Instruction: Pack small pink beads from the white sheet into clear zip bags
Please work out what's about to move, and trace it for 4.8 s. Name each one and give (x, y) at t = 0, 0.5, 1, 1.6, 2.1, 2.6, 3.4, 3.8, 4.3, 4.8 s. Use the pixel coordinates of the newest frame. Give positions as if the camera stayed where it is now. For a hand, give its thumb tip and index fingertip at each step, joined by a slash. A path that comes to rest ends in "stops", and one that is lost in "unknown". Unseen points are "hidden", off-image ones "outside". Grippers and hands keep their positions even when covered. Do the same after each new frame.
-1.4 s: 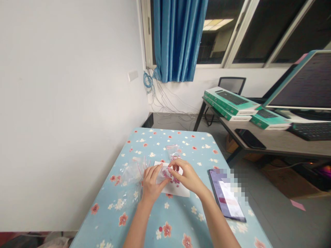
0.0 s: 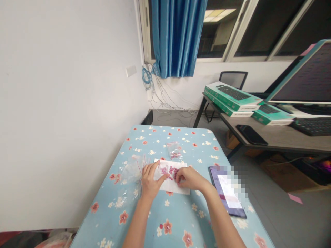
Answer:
left hand: (165, 172)/(159, 161) (168, 174)/(162, 162) (168, 174)/(162, 162) (165, 173)/(159, 161) (165, 172)/(159, 161) (165, 172)/(159, 161) (165, 172)/(160, 161) (165, 174)/(159, 161) (159, 168)/(159, 169) (157, 168)/(158, 171)
right hand: (181, 184)/(178, 185) (172, 166)/(172, 166) (168, 168)/(167, 167) (182, 173)/(181, 174) (179, 175)/(179, 177) (176, 169)/(177, 171) (166, 170)/(165, 169) (167, 171)/(168, 175) (173, 165)/(171, 163) (172, 166)/(171, 164)

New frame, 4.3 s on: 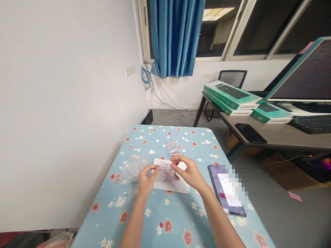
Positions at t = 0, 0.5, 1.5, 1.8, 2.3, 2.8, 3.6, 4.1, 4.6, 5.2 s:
right hand: (172, 164)/(171, 162) (172, 165)/(170, 164) (166, 169)/(164, 167) (166, 168)/(164, 170) (167, 170)/(163, 167) (167, 169)/(163, 165) (169, 168)/(167, 164) (169, 167)/(169, 164) (167, 168)/(163, 166) (173, 162)/(171, 154)

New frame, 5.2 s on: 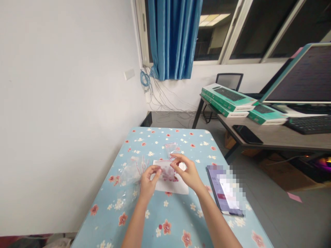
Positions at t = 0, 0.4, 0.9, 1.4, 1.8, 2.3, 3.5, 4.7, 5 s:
small clear zip bag: (166, 171) (162, 167) (172, 151) stops
small clear zip bag: hidden hidden hidden hidden (136, 191) (136, 195) (158, 169) stops
left hand: (160, 170)/(161, 169) (156, 166)/(152, 167) (171, 157)/(169, 151) (164, 155)/(165, 150) (138, 170)/(138, 165) (138, 203)/(138, 186) (161, 171)/(158, 157) (160, 169)/(154, 159) (159, 170)/(154, 159)
right hand: (172, 163)/(170, 156) (167, 171)/(168, 175) (177, 152)/(176, 155) (180, 153)/(180, 149) (165, 166)/(163, 163) (143, 196)/(142, 192) (163, 169)/(160, 167) (177, 173)/(179, 173) (178, 171)/(179, 173)

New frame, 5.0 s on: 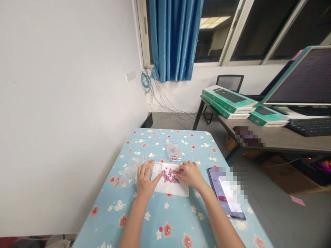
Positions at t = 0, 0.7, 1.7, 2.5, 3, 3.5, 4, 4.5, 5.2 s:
right hand: (179, 173)/(179, 174) (165, 171)/(164, 170) (178, 173)/(178, 173) (165, 170)/(164, 170) (179, 169)/(177, 166) (176, 173)/(174, 171) (176, 174)/(177, 172) (177, 170)/(177, 170) (165, 171)/(163, 170)

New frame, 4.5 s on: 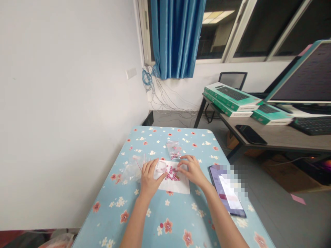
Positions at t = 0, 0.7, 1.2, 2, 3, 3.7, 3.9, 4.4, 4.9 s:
right hand: (177, 168)/(178, 168) (165, 169)/(164, 167) (180, 168)/(179, 166) (175, 167)/(175, 166) (173, 165)/(171, 163) (178, 169)/(174, 168) (178, 170)/(174, 169) (176, 164)/(175, 163) (165, 169)/(164, 168)

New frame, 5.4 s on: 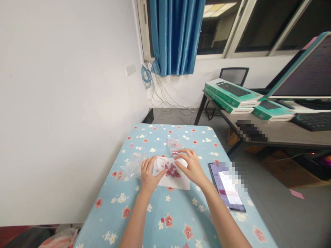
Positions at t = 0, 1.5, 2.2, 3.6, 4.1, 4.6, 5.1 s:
left hand: (165, 168)/(157, 156) (165, 168)/(157, 156) (165, 169)/(160, 157) (154, 162)/(155, 163) (158, 163)/(158, 164) (158, 163)/(158, 164) (162, 166)/(161, 166)
right hand: (176, 161)/(175, 160) (177, 172)/(178, 171) (166, 166)/(166, 165) (170, 162)/(170, 165) (168, 164)/(168, 166) (166, 165)/(166, 166) (166, 166)/(165, 167)

